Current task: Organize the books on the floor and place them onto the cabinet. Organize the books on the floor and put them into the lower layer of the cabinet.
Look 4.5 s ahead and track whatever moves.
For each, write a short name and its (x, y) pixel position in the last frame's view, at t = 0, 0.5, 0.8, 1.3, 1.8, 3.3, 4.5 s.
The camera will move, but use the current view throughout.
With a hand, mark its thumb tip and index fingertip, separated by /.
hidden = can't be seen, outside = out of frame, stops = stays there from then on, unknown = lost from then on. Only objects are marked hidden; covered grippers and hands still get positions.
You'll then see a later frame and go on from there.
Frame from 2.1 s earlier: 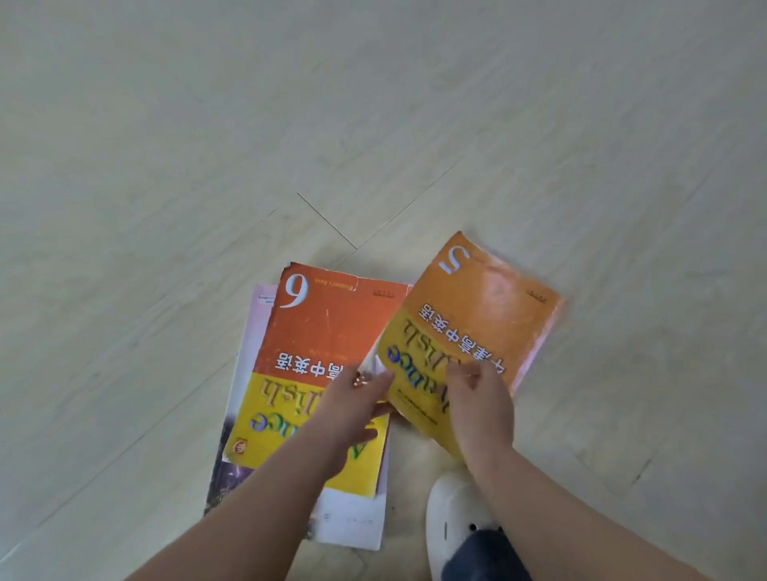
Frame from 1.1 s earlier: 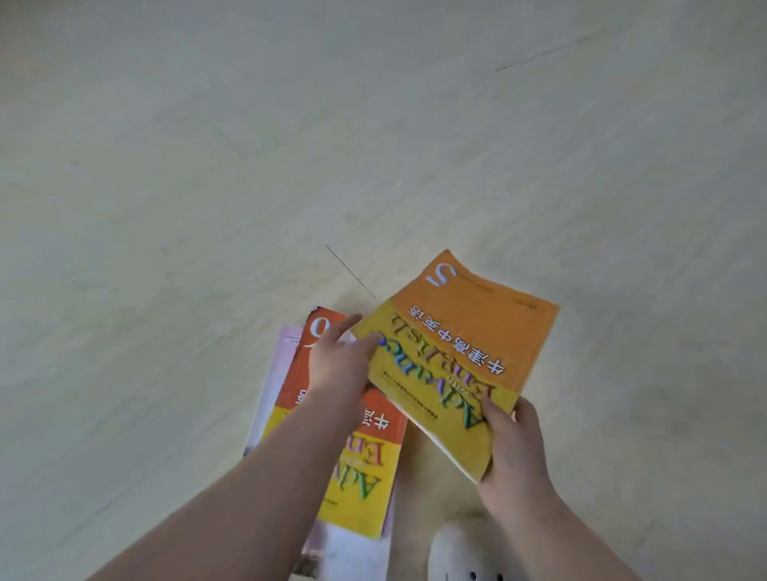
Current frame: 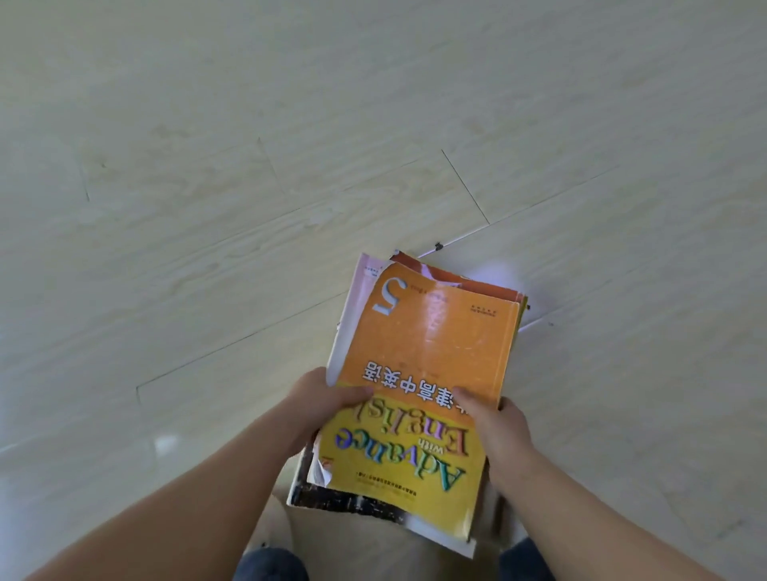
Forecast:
orange and yellow English textbook 5: (417, 393) (297, 352) outside hidden hidden hidden hidden
rust-red and yellow English textbook 9: (461, 280) (344, 242) outside hidden hidden hidden hidden
lilac physics textbook with lightning cover: (372, 509) (281, 521) outside hidden hidden hidden hidden
left hand: (377, 396)/(365, 391) (190, 370)/(193, 386) outside unknown
right hand: (449, 389)/(464, 398) (299, 329)/(352, 316) outside unknown

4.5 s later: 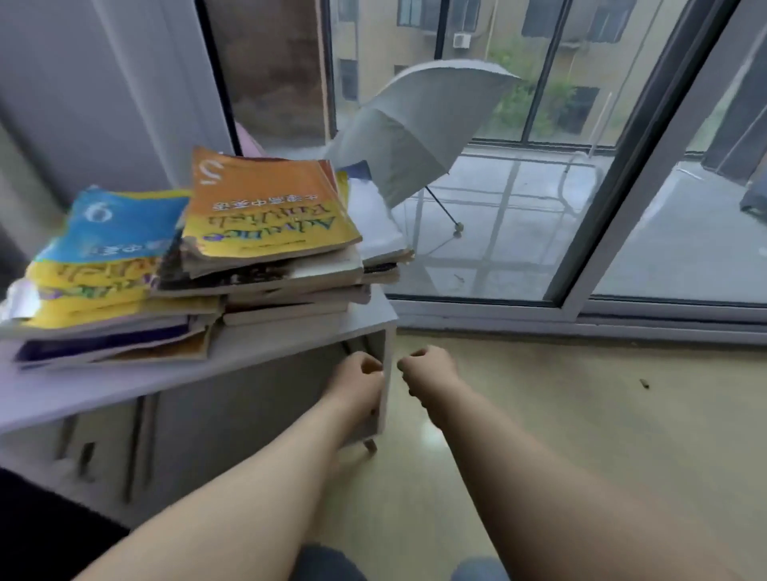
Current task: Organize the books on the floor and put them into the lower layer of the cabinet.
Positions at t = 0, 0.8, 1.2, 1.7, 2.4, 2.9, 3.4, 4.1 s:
left hand: (377, 372)/(384, 366) outside unknown
right hand: (400, 363)/(398, 364) outside outside unknown

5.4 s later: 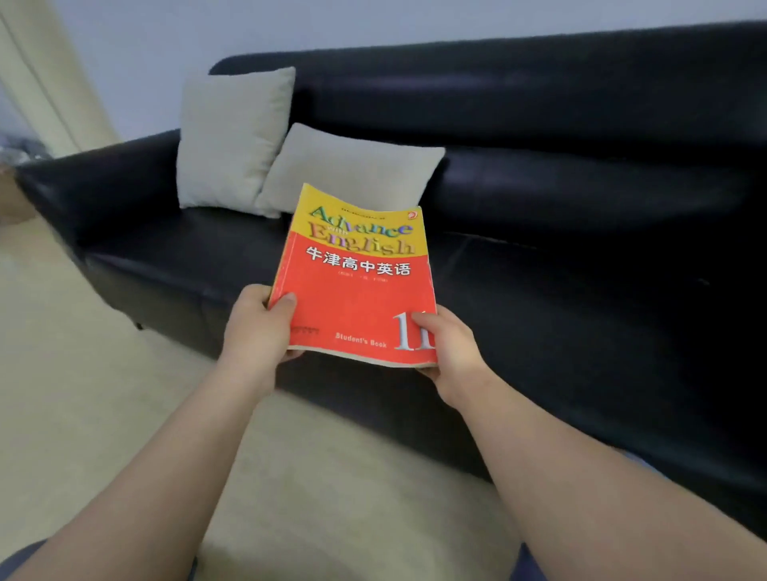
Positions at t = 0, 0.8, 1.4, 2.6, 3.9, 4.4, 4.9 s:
red and yellow English textbook 11: (357, 276) outside hidden hidden hidden hidden hidden
left hand: (286, 290)/(287, 293) outside unknown
right hand: (411, 313)/(408, 307) outside unknown

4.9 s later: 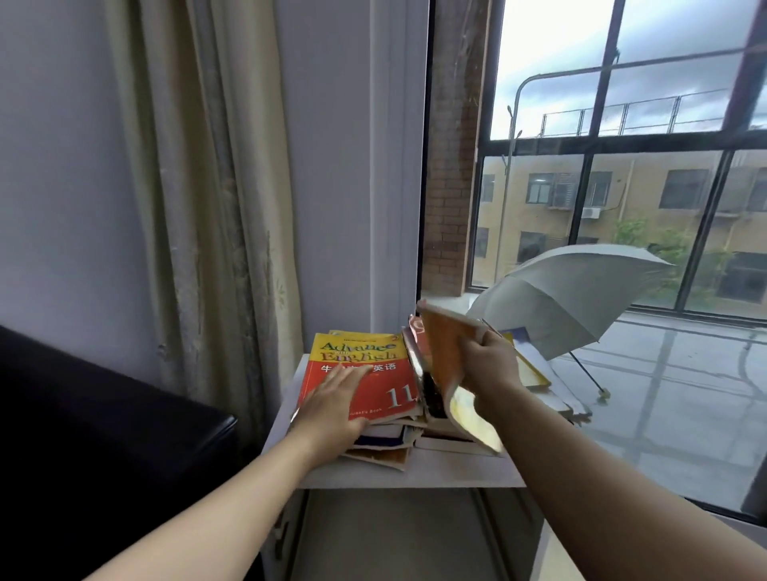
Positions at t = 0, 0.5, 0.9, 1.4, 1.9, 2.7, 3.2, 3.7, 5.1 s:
orange and yellow English textbook 5: (453, 359) (378, 237) (360, 245) (366, 284) (376, 363) (362, 349) (354, 353) (352, 282) (335, 314)
red and yellow English textbook 11: (362, 377) (360, 383) (360, 383) (360, 383) (351, 416) (333, 392) (300, 323) (279, 256) (327, 230)
left hand: (371, 407)/(372, 356) (352, 281)/(362, 286) (276, 221)/(299, 228) (323, 291)/(331, 301) (314, 367)/(313, 365) (298, 353)/(307, 365) (318, 340)/(317, 332) (315, 303)/(303, 288) (304, 316)/(307, 307)
right hand: (462, 336)/(445, 336) (456, 156)/(447, 155) (403, 271)/(431, 248) (410, 303)/(406, 303) (411, 366)/(420, 377) (403, 357)/(401, 364) (403, 350)/(412, 350) (387, 283)/(393, 277) (354, 317)/(357, 311)

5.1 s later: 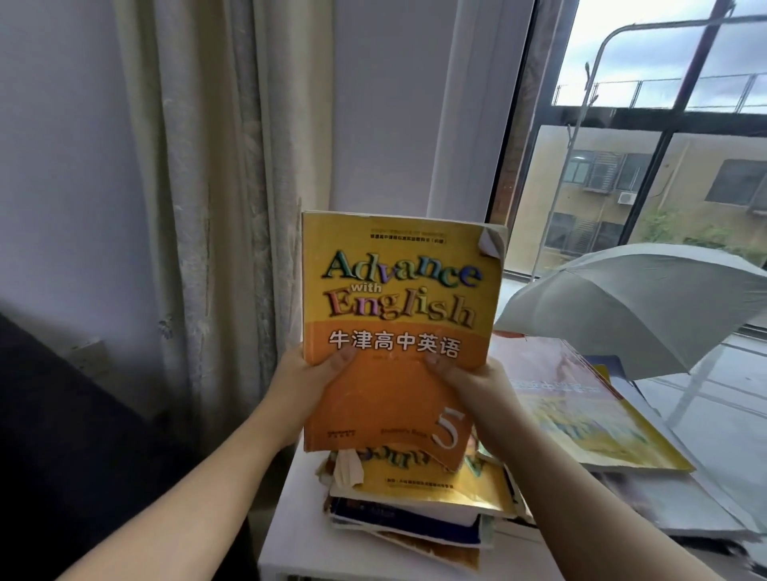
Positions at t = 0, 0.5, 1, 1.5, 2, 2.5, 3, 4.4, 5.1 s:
orange and yellow English textbook 5: (395, 341) (428, 422) outside outside outside outside outside outside outside
red and yellow English textbook 11: (401, 217) (436, 324) outside outside outside outside outside hidden hidden
blue and yellow English textbook 9: (419, 477) (419, 477) (419, 477) (419, 477) (419, 477) (419, 477) (419, 477) (419, 477) (421, 417)
left hand: (352, 343)/(355, 326) (370, 442)/(367, 413) outside outside outside outside outside (405, 508)/(405, 441) (369, 491)/(389, 446)
right hand: (423, 349)/(426, 339) (492, 435)/(510, 427) outside outside outside outside outside (475, 542)/(462, 507) (417, 490)/(417, 453)

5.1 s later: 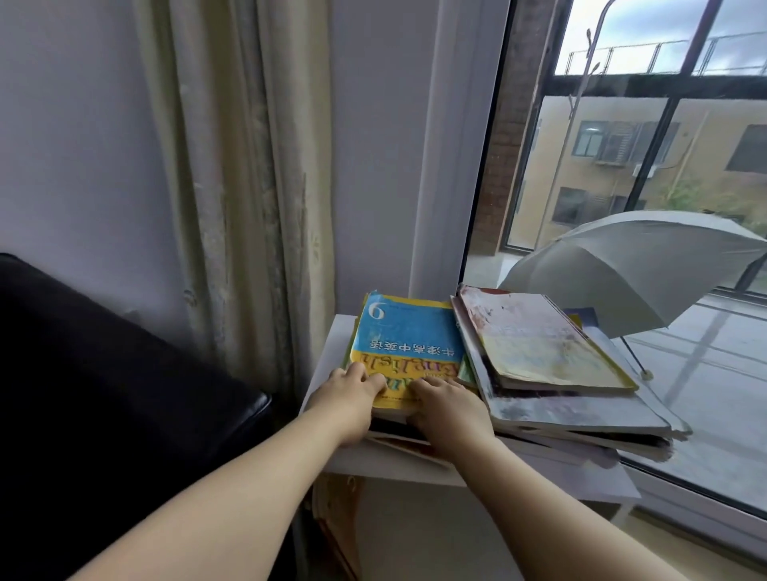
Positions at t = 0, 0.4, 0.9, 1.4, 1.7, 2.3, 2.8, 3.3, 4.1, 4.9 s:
rust-red and yellow English textbook 9: (539, 339) (539, 339) (539, 339) (539, 339) (539, 339) (532, 340) (532, 343) (497, 310) (420, 344) (409, 359)
blue and yellow English textbook 9: (410, 350) (411, 338) (453, 257) (408, 270) (403, 370) (392, 374) (390, 374) (392, 375) (343, 419) (335, 421)
left hand: (368, 406)/(385, 375) (364, 384)/(378, 319) (400, 363)/(413, 283) (364, 270)/(363, 267) (357, 344)/(337, 331) (346, 357)/(338, 348) (341, 362)/(357, 363) (355, 351)/(365, 364) (351, 349)/(356, 355) (363, 359)/(346, 353)
right hand: (406, 405)/(408, 380) (414, 376)/(412, 376) (449, 270)/(439, 278) (472, 160)/(442, 171) (477, 297)/(481, 291) (477, 360)/(479, 345) (495, 354)/(483, 349) (502, 325)/(491, 307) (355, 387)/(384, 351) (437, 422)/(428, 412)

